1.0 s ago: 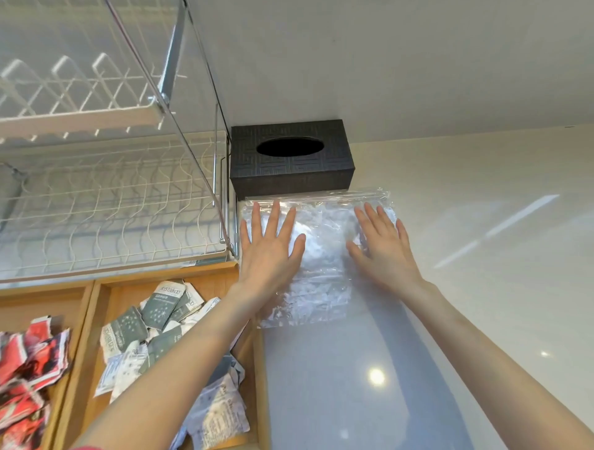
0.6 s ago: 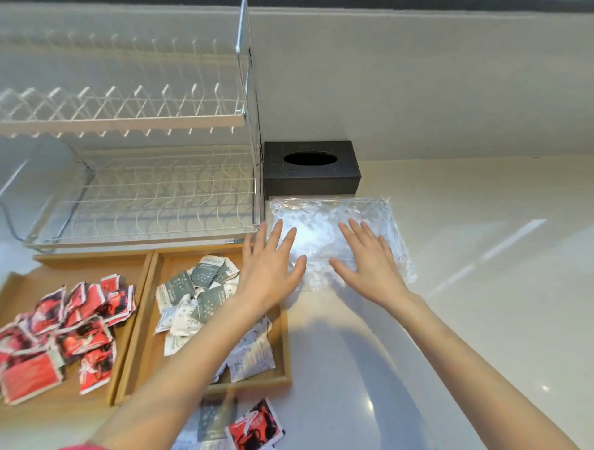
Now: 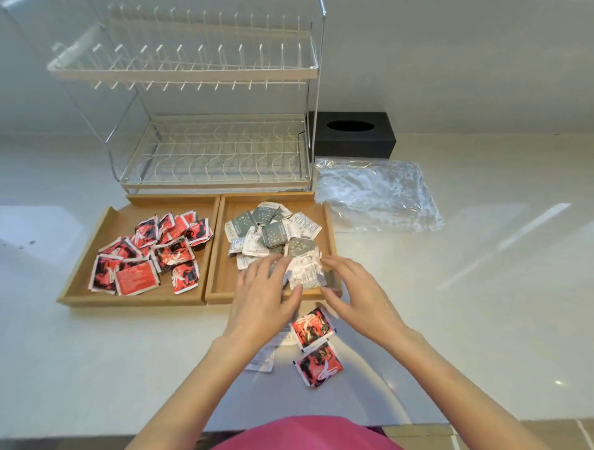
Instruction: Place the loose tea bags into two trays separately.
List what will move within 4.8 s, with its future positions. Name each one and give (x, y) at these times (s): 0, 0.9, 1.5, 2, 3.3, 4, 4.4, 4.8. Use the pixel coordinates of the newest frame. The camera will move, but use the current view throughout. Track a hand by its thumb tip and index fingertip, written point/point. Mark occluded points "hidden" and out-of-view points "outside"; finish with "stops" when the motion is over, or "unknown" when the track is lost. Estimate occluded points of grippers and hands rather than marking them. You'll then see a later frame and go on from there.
red and black tea bag: (312, 328) (317, 328) (300, 311) (213, 282) (188, 274) stops
red and black tea bag: (318, 364) (320, 370) (284, 359) (162, 281) (150, 276) stops
white printed tea bag: (262, 357) (262, 357) (262, 357) (262, 357) (266, 348) (242, 280) (248, 272) (243, 273)
gray-green and white tea bag: (284, 336) (284, 336) (284, 336) (284, 336) (284, 321) (289, 275) (277, 269) (278, 270)
left hand: (303, 286)/(292, 256) (315, 361)/(299, 349) (279, 356)/(276, 356) (152, 281)/(154, 278) (265, 350)/(259, 318) (241, 282)/(238, 255) (241, 272)/(244, 250) (271, 253)/(270, 220)
right hand: (320, 293)/(318, 265) (313, 335)/(318, 316) (299, 307)/(296, 299) (212, 274)/(210, 268) (278, 337)/(282, 300) (270, 270)/(288, 259) (279, 266)/(291, 249) (301, 262)/(317, 222)

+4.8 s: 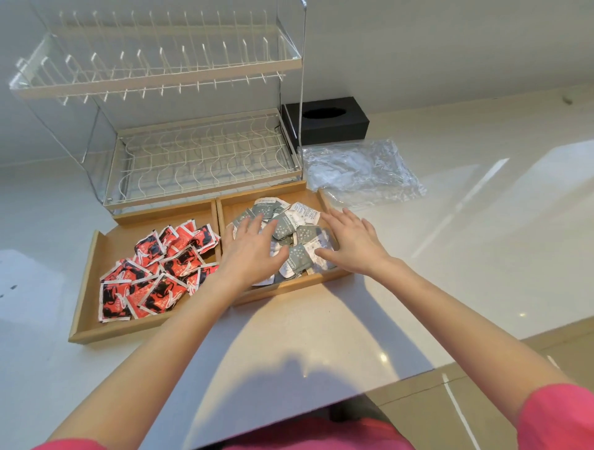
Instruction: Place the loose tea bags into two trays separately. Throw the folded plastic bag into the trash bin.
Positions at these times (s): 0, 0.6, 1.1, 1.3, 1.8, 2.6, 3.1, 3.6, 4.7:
clear plastic bag: (360, 172) (360, 172) (360, 172) (360, 170) (355, 181) (386, 166) (402, 199) (361, 285) outside
left hand: (289, 242)/(279, 212) (368, 202)/(345, 183) (376, 195)/(376, 205) (372, 194)/(374, 194) (371, 185)/(356, 198) (387, 180)/(383, 196) (402, 203)/(389, 204) (340, 308)/(330, 297) outside
right hand: (318, 245)/(323, 205) (384, 200)/(378, 171) (380, 162)/(372, 145) (367, 149)/(361, 138) (357, 170)/(354, 151) (406, 147)/(406, 137) (429, 187)/(429, 177) (400, 261)/(390, 258) outside

